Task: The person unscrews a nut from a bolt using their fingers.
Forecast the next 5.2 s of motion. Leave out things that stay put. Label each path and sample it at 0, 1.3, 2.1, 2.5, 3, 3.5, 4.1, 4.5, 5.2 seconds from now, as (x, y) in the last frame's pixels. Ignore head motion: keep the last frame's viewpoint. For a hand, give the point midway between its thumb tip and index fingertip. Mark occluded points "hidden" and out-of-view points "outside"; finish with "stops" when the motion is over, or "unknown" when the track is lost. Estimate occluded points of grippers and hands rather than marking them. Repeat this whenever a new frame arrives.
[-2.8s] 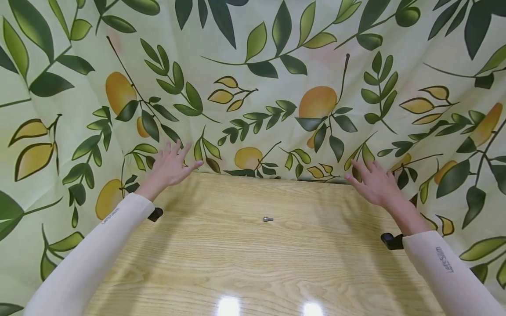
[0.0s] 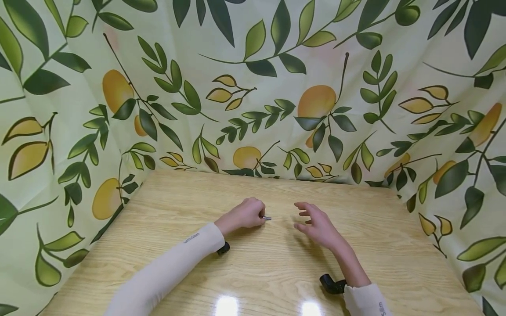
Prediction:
silver metal bolt: (267, 219) (274, 202) (270, 205) (270, 206) (271, 206) (271, 204) stops
small silver nut: (265, 219) (271, 202) (271, 205) (271, 206) (272, 206) (272, 204) stops
left hand: (265, 222) (273, 206) (273, 209) (273, 209) (274, 209) (274, 207) stops
right hand: (298, 215) (286, 199) (275, 213) (275, 211) (274, 210) (274, 207) (277, 198) (275, 205) (275, 199)

